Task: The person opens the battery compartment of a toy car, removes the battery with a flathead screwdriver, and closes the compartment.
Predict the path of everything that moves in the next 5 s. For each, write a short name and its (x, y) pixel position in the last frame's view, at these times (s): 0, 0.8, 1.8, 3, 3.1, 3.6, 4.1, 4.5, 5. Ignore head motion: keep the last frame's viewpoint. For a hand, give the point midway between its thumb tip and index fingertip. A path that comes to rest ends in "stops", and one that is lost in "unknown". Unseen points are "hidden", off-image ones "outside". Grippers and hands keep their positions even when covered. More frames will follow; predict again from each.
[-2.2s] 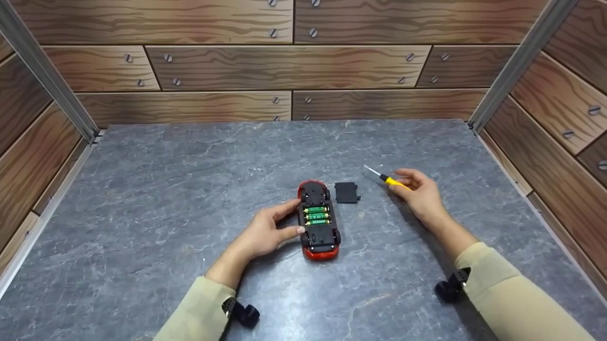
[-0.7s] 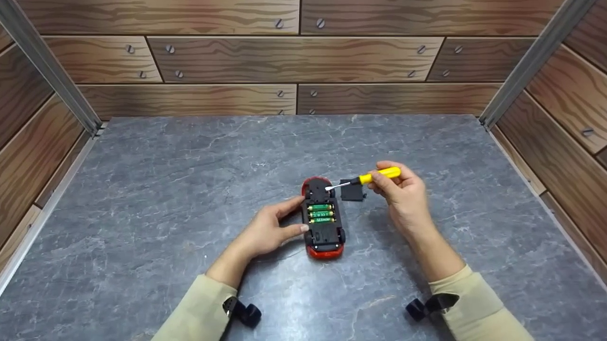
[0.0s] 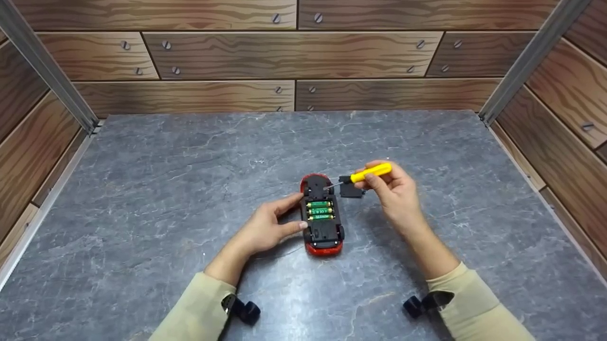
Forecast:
yellow-handled flathead screwdriver: (357, 177) (354, 186) (352, 187) (350, 187) (351, 187) (356, 184) stops

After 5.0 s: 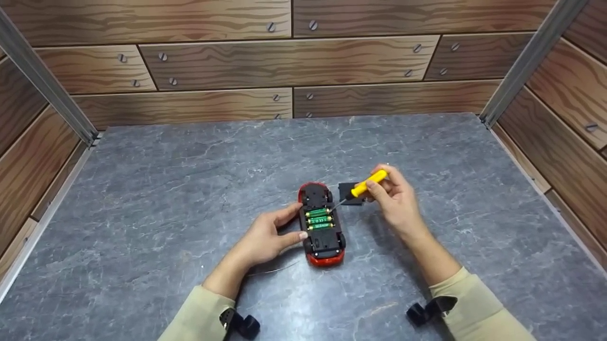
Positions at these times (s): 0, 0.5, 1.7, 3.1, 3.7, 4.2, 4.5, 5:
right hand: (376, 184) (376, 183) (376, 182) (376, 179) (371, 179) (367, 182) (364, 185) (364, 188)

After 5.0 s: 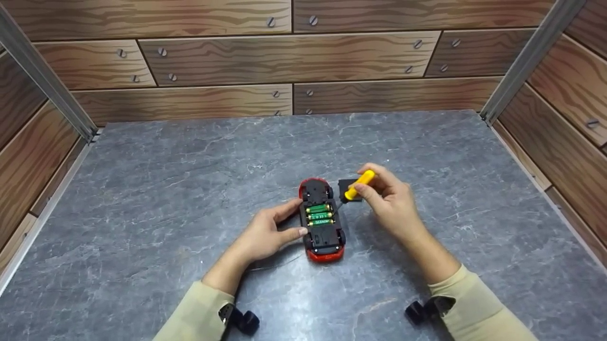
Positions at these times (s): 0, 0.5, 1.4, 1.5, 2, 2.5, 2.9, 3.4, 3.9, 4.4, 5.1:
right hand: (364, 184) (367, 185) (371, 185) (371, 185) (374, 185) stops

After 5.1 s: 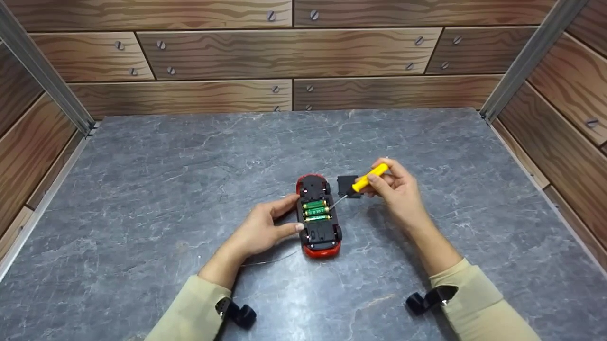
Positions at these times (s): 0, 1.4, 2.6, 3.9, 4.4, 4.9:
yellow-handled flathead screwdriver: (358, 186) (361, 184) (355, 196) (351, 197) (349, 198) (346, 197)
right hand: (375, 178) (378, 175) (370, 189) (366, 189) (363, 190) (355, 191)

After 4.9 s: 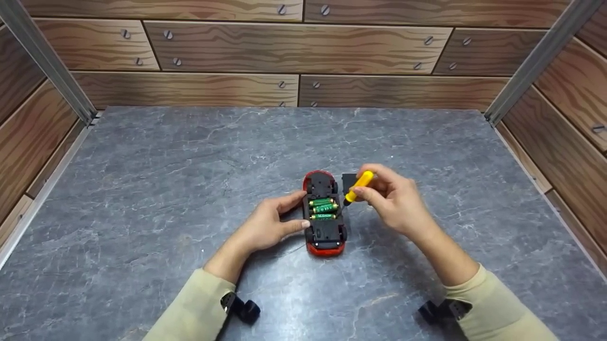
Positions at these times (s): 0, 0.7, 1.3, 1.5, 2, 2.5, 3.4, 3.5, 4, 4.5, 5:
yellow-handled flathead screwdriver: (352, 195) (355, 197) (359, 195) (361, 194) (362, 194) (363, 194) (364, 192) (364, 192) (365, 191) stops
right hand: (362, 189) (369, 188) (375, 188) (378, 187) (380, 187) (379, 186) (381, 185) (381, 185) (381, 183) stops

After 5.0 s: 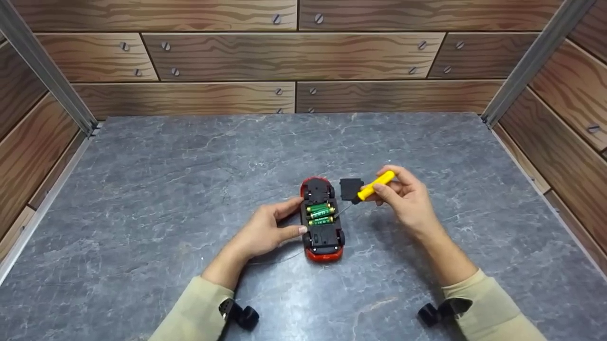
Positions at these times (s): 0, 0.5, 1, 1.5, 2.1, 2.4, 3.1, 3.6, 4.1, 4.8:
yellow-handled flathead screwdriver: (364, 193) (382, 182) (402, 169) (398, 165) (399, 192) stops
left hand: (314, 217) (314, 217) (315, 217) (315, 216) (315, 217) (314, 216) (315, 215) (313, 210) (318, 238) (321, 259)
right hand: (382, 185) (397, 177) (413, 170) (407, 168) (400, 172) (399, 173) (392, 171) (362, 187) (349, 199) (343, 205)

